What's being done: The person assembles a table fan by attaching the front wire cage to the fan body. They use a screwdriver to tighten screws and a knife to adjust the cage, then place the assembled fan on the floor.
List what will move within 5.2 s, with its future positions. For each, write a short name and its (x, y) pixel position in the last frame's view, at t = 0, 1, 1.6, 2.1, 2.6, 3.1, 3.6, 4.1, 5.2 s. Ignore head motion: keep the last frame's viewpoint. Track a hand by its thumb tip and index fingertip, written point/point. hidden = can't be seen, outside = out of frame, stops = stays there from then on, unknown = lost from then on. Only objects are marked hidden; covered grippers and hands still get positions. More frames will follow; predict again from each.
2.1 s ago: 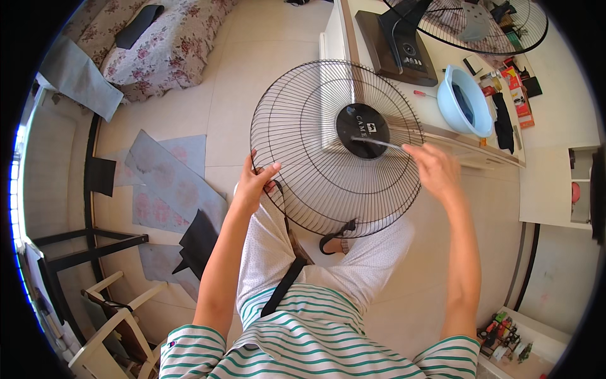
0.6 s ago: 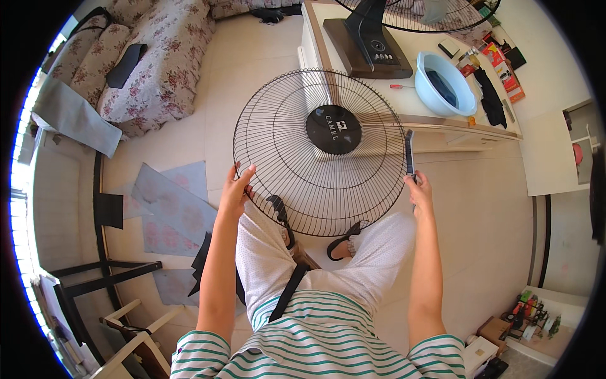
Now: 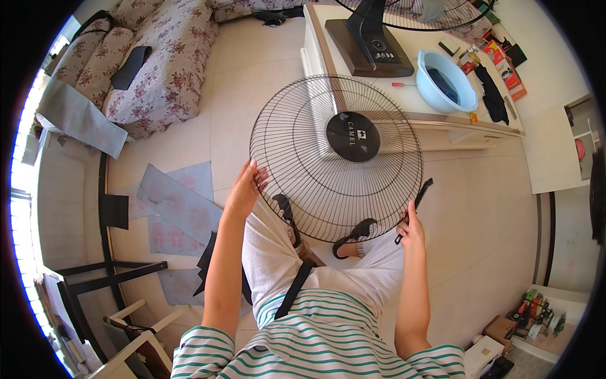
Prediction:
slim dark cleaning brush: (416, 206) (336, 175) (362, 151) (373, 152) (366, 160) (371, 162) (374, 150) (349, 175) (399, 150)
left hand: (253, 163)/(258, 162) (278, 182)/(262, 176) (279, 180)/(263, 173) (280, 177)/(264, 169) (278, 176)/(262, 169) (276, 175)/(259, 169) (274, 175)/(258, 168) (273, 174)/(257, 167) (260, 166)/(250, 161)
right hand: (412, 200)/(406, 212) (358, 185)/(350, 177) (389, 166)/(376, 153) (398, 165)/(379, 150) (391, 177)/(373, 163) (399, 180)/(379, 164) (402, 167)/(385, 154) (389, 182)/(369, 169) (406, 166)/(414, 153)

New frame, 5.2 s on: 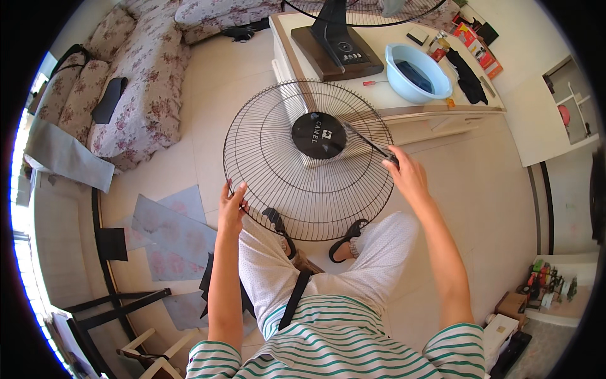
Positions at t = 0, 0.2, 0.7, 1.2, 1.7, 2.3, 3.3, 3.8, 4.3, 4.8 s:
slim dark cleaning brush: (377, 149) (381, 159) (288, 189) (279, 180) (321, 164) (331, 157) (323, 160) (341, 161) (368, 156) (329, 129)
right hand: (386, 163)/(392, 149) (378, 174)/(391, 165) (312, 185)/(300, 177) (296, 177)/(294, 172) (334, 173)/(333, 167) (352, 164)/(344, 157) (353, 179)/(329, 162) (377, 169)/(356, 162) (403, 161)/(384, 154) (363, 130)/(345, 127)

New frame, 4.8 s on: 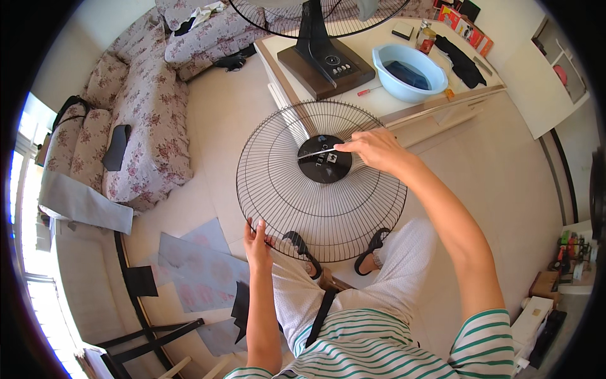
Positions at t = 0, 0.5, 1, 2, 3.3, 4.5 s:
round black wire fan grille: (323, 177) (323, 177) (323, 176) (319, 177) (305, 175) (303, 178)
slim dark cleaning brush: (329, 151) (338, 134) (371, 158) (385, 176) (394, 213) (318, 184)
left hand: (260, 221)/(252, 218) (260, 221)/(252, 218) (259, 220)/(253, 217) (251, 219)/(250, 220) (272, 234)/(263, 232) (271, 235)/(264, 236)
right hand: (362, 144)/(344, 145) (365, 134)/(348, 133) (393, 163)/(377, 154) (389, 191)/(397, 182) (397, 218)/(389, 224) (337, 190)/(331, 181)

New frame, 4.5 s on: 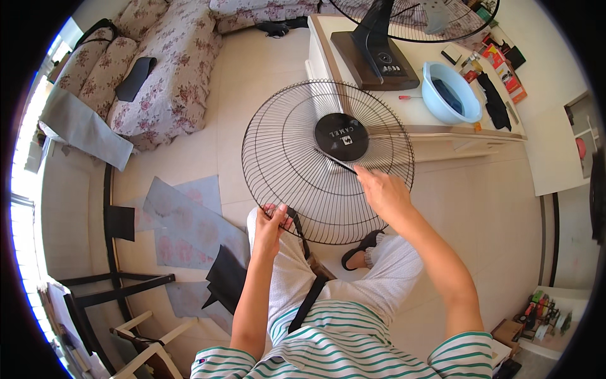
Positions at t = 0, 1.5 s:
slim dark cleaning brush: (347, 168) (367, 161)
right hand: (365, 180)/(361, 170) (398, 181)/(376, 162)

